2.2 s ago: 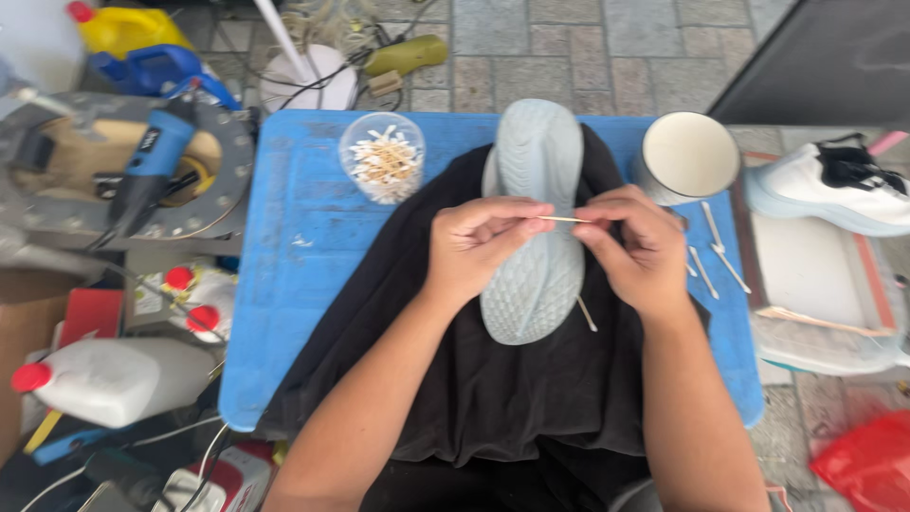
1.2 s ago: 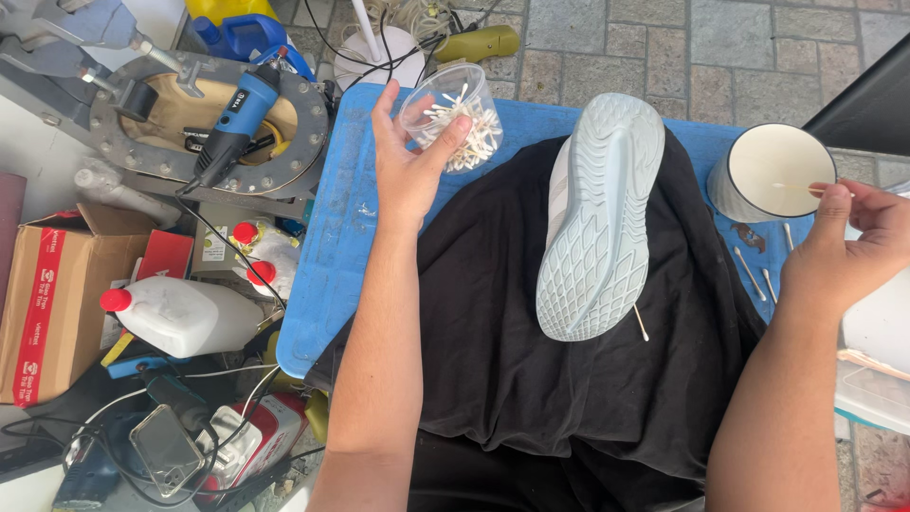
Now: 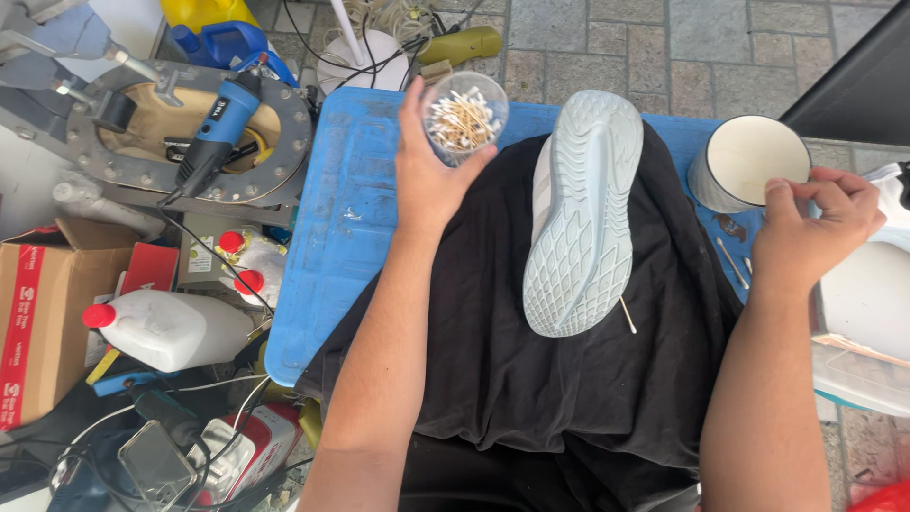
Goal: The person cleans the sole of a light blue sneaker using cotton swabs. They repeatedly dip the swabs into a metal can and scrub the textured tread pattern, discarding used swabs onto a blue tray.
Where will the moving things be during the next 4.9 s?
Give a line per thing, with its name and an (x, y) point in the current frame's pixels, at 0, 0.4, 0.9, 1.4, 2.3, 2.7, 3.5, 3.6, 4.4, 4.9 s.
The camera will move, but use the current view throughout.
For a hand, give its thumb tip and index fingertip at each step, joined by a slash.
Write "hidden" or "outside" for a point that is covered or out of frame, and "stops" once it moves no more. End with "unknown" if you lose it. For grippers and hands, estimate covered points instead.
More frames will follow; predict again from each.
clear plastic tub of cotton swabs: (464, 118) (486, 124) stops
sneaker with light blue sole: (583, 213) (583, 213) (605, 225) (594, 189) (603, 188) stops
wooden cotton swab: (769, 191) (778, 191) (793, 192) (663, 254) (636, 268) (637, 262) (628, 269) (627, 269) (631, 264) (639, 266)
left hand: (491, 152)/(412, 83) (511, 150)/(433, 80) (601, 264)/(575, 150) (581, 215)/(564, 143) (595, 214)/(606, 193) stops
right hand: (782, 211)/(783, 209) (774, 194)/(780, 203) (815, 193)/(821, 202) (701, 247)/(717, 246) (632, 272)/(658, 263) (642, 261)/(663, 258) (628, 267)/(651, 267) (629, 265)/(653, 267) (627, 262)/(650, 262) (639, 262)/(663, 263)

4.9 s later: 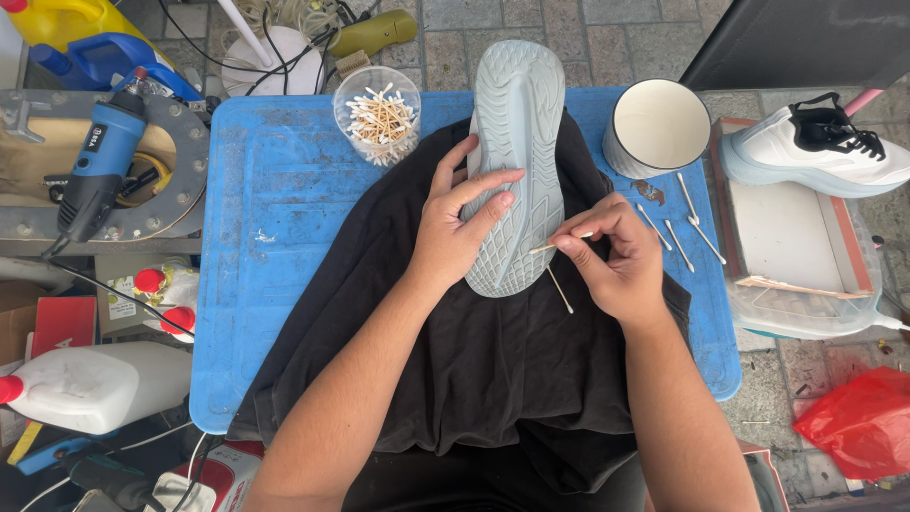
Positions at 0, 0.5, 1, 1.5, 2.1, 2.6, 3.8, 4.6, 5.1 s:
wooden cotton swab: (560, 243) (573, 232) (584, 228) (695, 168) (701, 117) (585, 241) (551, 259) stops
right hand: (560, 240)/(582, 237) (571, 227)/(591, 221) (587, 222)/(609, 217) (698, 165)/(700, 183) (695, 121)/(709, 128) (593, 238)/(595, 234) (542, 254)/(545, 253) stops

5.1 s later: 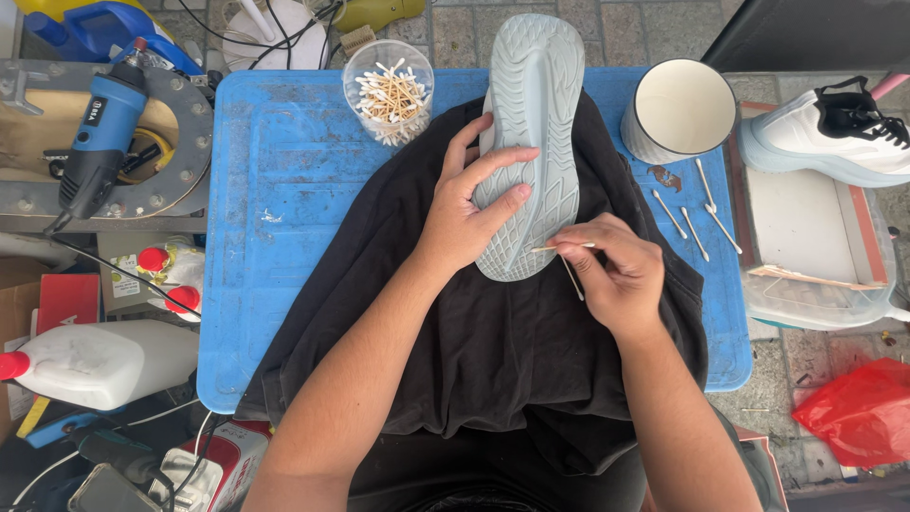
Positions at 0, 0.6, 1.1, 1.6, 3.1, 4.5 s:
wooden cotton swab: (562, 247) (605, 233) (576, 244) (706, 165) (578, 245) (572, 260)
right hand: (555, 243)/(557, 238) (604, 228)/(608, 223) (568, 242)/(572, 237) (721, 153)/(718, 160) (577, 243)/(581, 233) (566, 263)/(581, 257)

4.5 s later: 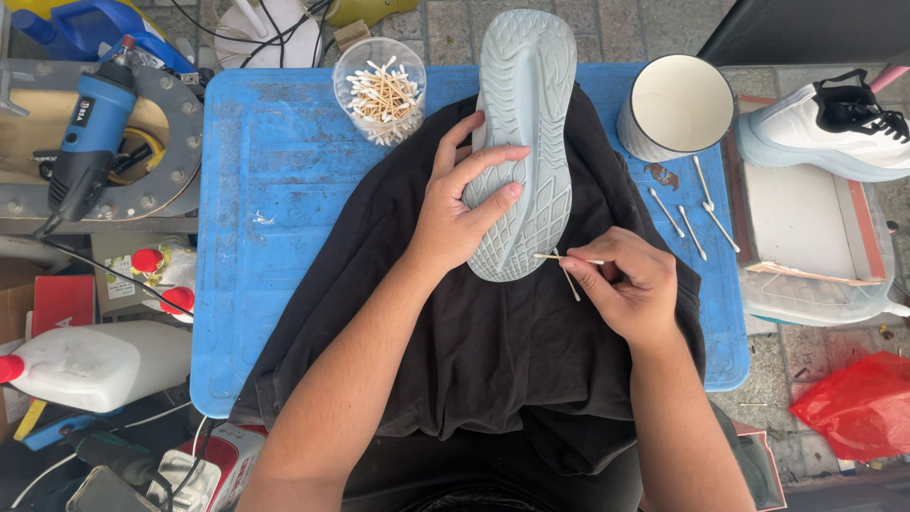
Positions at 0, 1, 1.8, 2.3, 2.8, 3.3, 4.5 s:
wooden cotton swab: (567, 259) (558, 267) (551, 269) (630, 235) (630, 235) (630, 235) hidden
wooden cotton swab: (569, 277) (569, 277) (569, 277) (569, 277) (632, 222) hidden (568, 185)
right hand: (562, 261)/(577, 255) (555, 271)/(560, 261) (551, 274)/(556, 268) (631, 242)/(650, 227) (643, 239)/(648, 238) (705, 109)/(698, 110) (569, 186)/(579, 140)

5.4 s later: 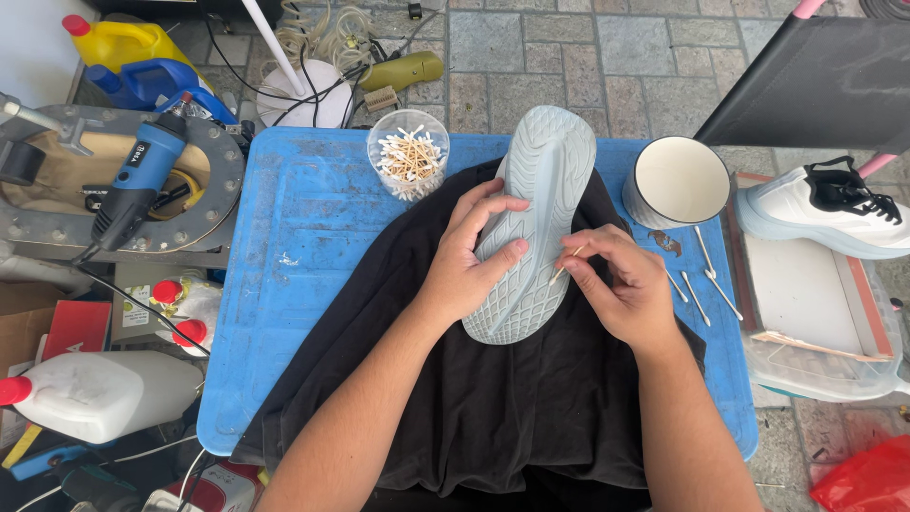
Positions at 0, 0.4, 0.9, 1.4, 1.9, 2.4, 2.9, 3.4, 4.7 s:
sneaker with light blue sole: (532, 225) (532, 221) (529, 221) (528, 223) (524, 223) (518, 229) (511, 231) (514, 227) (532, 211)
wooden cotton swab: (567, 265) (570, 253) (560, 270) (551, 292) (546, 289) (547, 279) (546, 269) (560, 243) (562, 259)
left hand: (525, 244)/(524, 206) (524, 244)/(523, 206) (523, 242)/(522, 204) (521, 242)/(520, 204) (518, 240)/(517, 203) (512, 239)/(509, 202) (507, 235)/(504, 200) (503, 249)/(504, 194) (520, 244)/(524, 190)
right hand: (568, 257)/(568, 236) (574, 255)/(575, 239) (565, 266)/(566, 250) (557, 282)/(557, 269) (555, 283)/(554, 268) (549, 281)/(548, 259) (548, 278)/(543, 247) (558, 250)/(569, 213) (560, 263)/(569, 233)

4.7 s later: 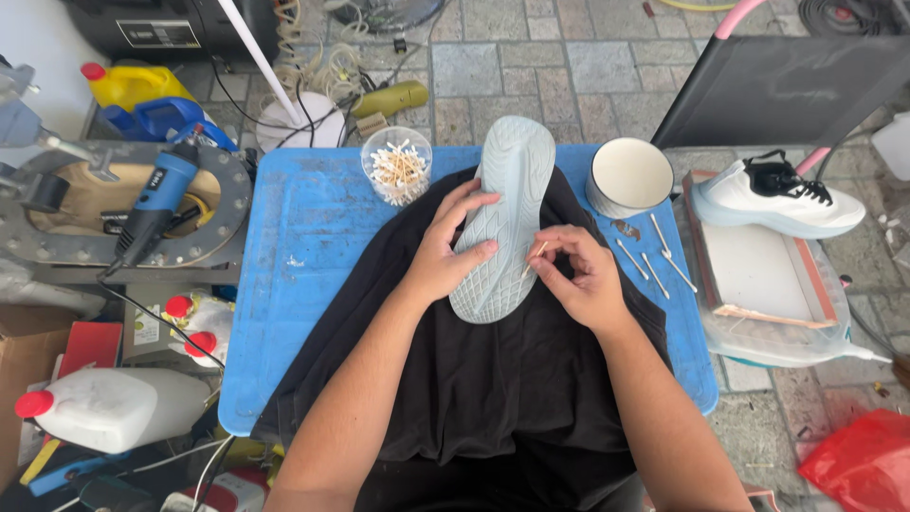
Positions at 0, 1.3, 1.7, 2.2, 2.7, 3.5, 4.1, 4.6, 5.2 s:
wooden cotton swab: (533, 260) (664, 157) (608, 197) (534, 251) (525, 240) (525, 242) (525, 245) (518, 270) (512, 292)
right hand: (532, 263)/(536, 236) (667, 158)/(672, 155) (652, 168)/(650, 165) (537, 250)/(540, 232) (524, 249)/(521, 212) (523, 247)/(518, 216) (525, 249)/(520, 223) (515, 273)/(508, 253) (516, 297)/(513, 281)

